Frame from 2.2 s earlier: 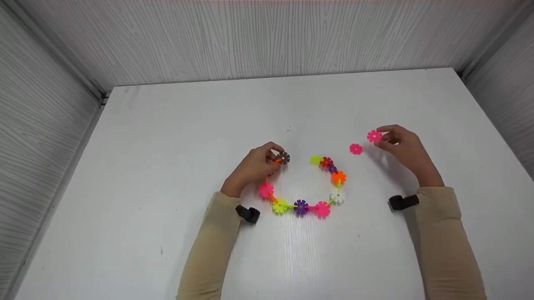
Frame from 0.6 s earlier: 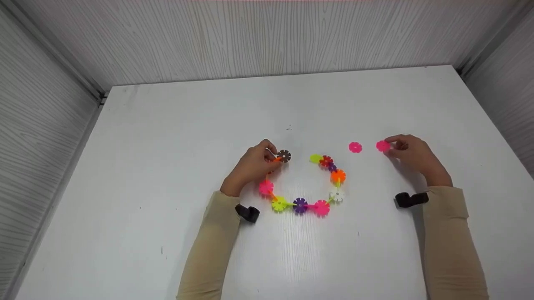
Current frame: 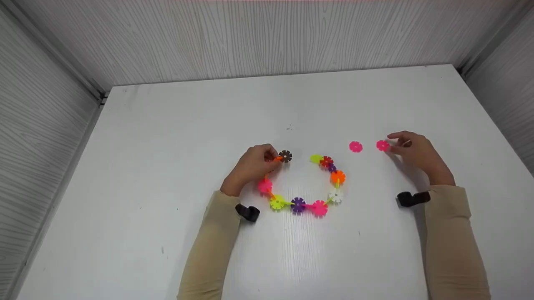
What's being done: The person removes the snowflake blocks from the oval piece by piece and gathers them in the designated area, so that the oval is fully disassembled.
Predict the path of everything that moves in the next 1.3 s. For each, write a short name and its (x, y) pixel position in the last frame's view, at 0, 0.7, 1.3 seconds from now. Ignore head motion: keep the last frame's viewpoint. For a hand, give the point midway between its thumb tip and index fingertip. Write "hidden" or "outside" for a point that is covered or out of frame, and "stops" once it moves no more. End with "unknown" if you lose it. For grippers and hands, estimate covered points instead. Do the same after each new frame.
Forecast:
right hand: (383, 140) (367, 130) (339, 132)

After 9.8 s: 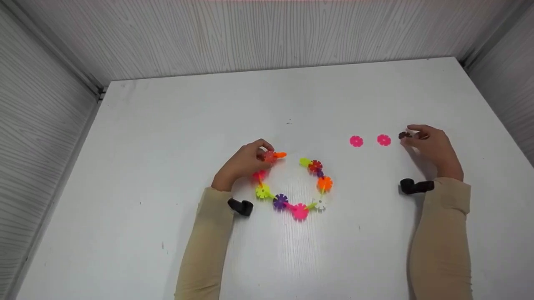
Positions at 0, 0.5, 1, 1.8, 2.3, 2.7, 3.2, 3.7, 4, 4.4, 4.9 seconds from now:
multicolored snowflake block chain: (280, 202) (281, 201) (281, 201) (281, 200) (285, 204) (287, 205) (287, 208) (290, 210) (290, 209) (290, 209) (287, 206)
orange snowflake block: (280, 155) (281, 155) (281, 155) (283, 152) (289, 153) (292, 154) (296, 155) (299, 156) stops
left hand: (270, 155) (270, 154) (270, 154) (273, 152) (278, 153) (280, 154) (283, 155) stops
right hand: (400, 130) (377, 117) (352, 114) (319, 129) (302, 143) (296, 148) (297, 151) stops

